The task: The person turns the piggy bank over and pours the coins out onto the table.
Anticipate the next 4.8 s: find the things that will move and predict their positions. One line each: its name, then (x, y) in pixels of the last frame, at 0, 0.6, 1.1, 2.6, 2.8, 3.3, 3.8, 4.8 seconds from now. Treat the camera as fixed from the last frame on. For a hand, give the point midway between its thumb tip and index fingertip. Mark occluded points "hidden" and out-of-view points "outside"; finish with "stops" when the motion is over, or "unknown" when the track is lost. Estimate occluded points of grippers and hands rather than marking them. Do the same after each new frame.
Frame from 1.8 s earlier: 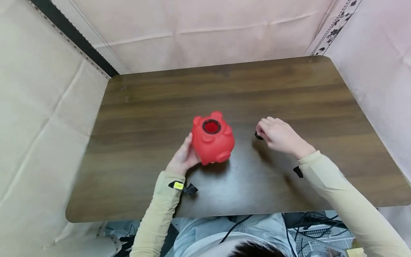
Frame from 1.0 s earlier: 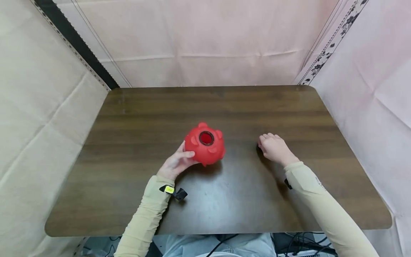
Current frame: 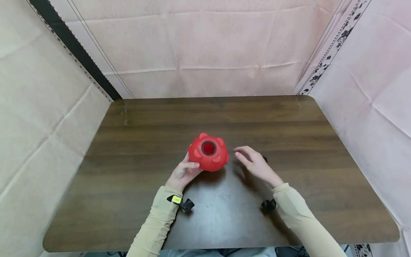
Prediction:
red piggy bank: (209, 153) (215, 154) (213, 153) (220, 140) (220, 140) (219, 147) (219, 149) (220, 143)
left hand: (198, 153) (206, 154) (202, 142) (204, 139) (204, 139) (203, 148) (206, 151) (205, 143)
right hand: (233, 154) (225, 148) (225, 145) (225, 141) (226, 141) (225, 148) (225, 149) (225, 142)

